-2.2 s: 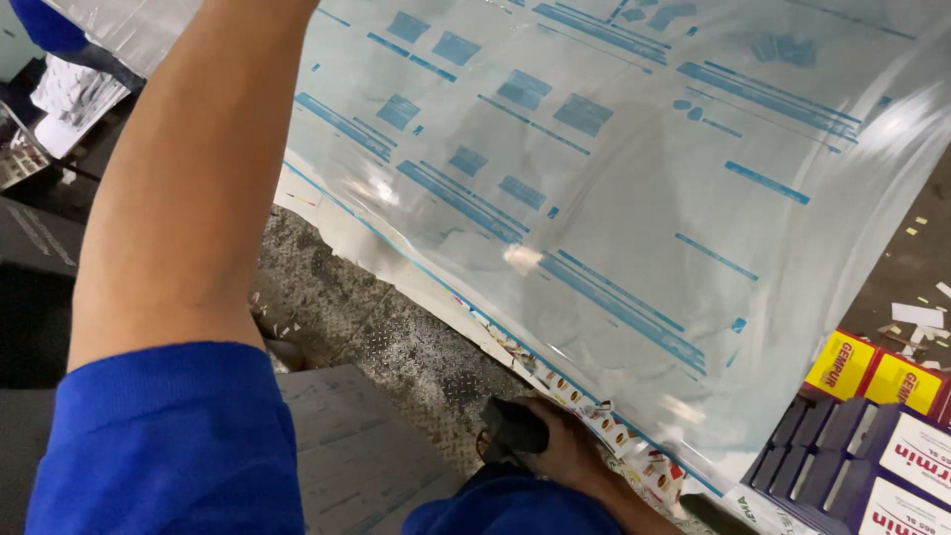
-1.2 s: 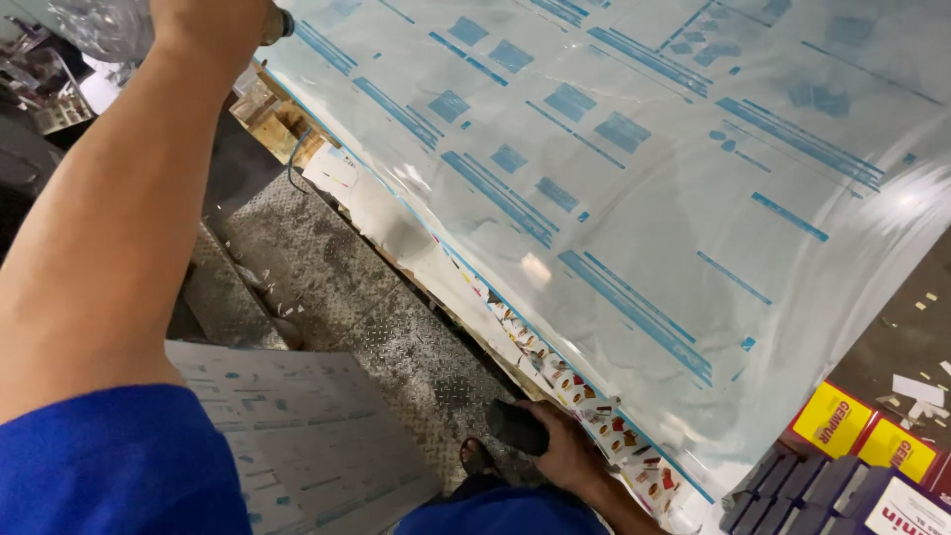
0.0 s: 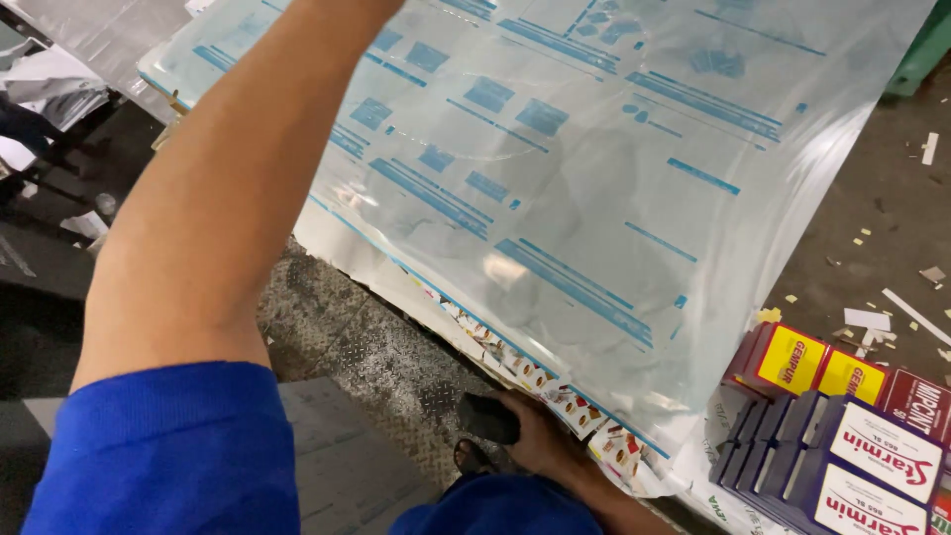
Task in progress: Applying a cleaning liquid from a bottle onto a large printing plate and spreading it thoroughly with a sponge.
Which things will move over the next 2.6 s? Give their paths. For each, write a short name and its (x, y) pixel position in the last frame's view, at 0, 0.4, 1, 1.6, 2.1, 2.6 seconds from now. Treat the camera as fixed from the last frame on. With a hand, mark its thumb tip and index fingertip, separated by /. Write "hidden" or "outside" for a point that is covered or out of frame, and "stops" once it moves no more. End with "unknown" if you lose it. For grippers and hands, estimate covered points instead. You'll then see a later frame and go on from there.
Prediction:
plastic bottle with blue cap: hidden hidden (301, 45) (279, 140) (289, 246) outside
black sponge: (489, 419) (492, 421) (500, 417) (515, 423) (506, 444) (467, 439)
right hand: (506, 437)/(488, 395) (505, 441)/(488, 396) (510, 439)/(496, 394) (526, 450)/(506, 401) (513, 465)/(494, 425) (470, 469)/(460, 434)

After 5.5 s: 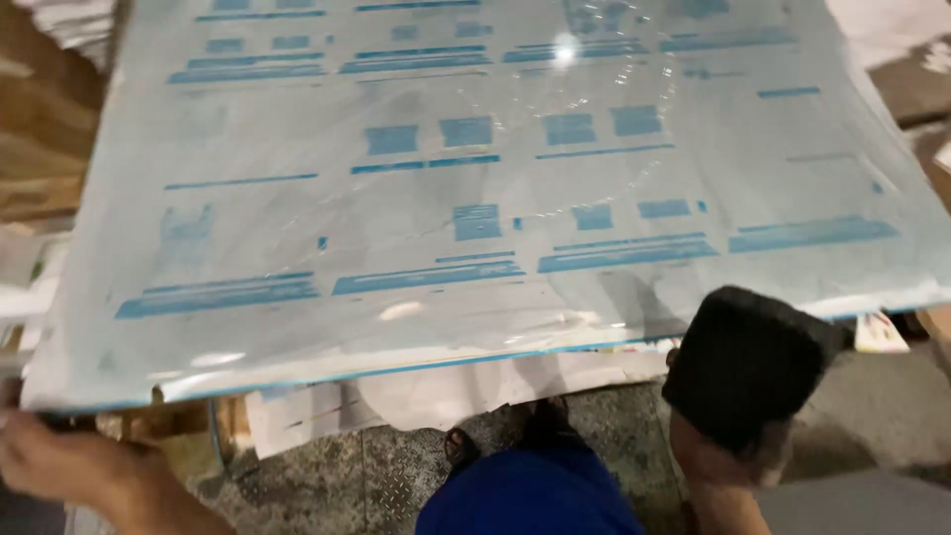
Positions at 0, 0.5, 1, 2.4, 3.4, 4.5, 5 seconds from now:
black sponge: (746, 367) (764, 345) (768, 57) (521, 114) (451, 199) (378, 310) (696, 165)
right hand: (766, 391)/(730, 322) (818, 392)/(801, 325) (757, 83)/(786, 49) (531, 144)/(530, 111) (464, 236)/(456, 202) (414, 350)/(383, 309) (687, 206)/(693, 171)

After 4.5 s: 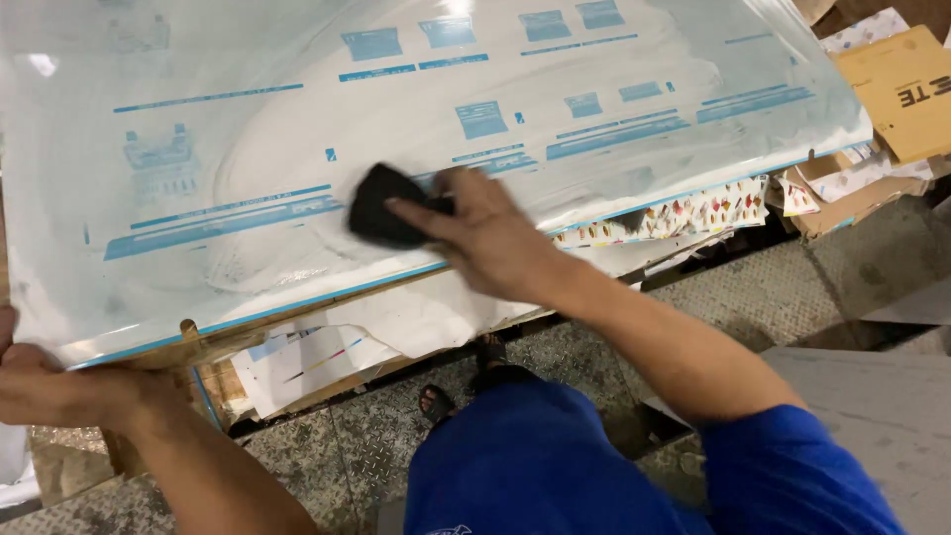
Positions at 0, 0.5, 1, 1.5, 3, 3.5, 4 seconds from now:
black sponge: (391, 207) (669, 48) outside outside (41, 9) (140, 5) (380, 94)
left hand: outside/(11, 316) (23, 356)/(45, 304) (52, 400)/(52, 359) (65, 353)/(43, 317) (52, 371)/(43, 350) (46, 371)/(44, 347) (53, 360)/(42, 336)
right hand: (435, 247)/(398, 204) (661, 90)/(665, 54) outside outside (112, 42)/(54, 12) (209, 54)/(149, 30) (432, 122)/(386, 91)

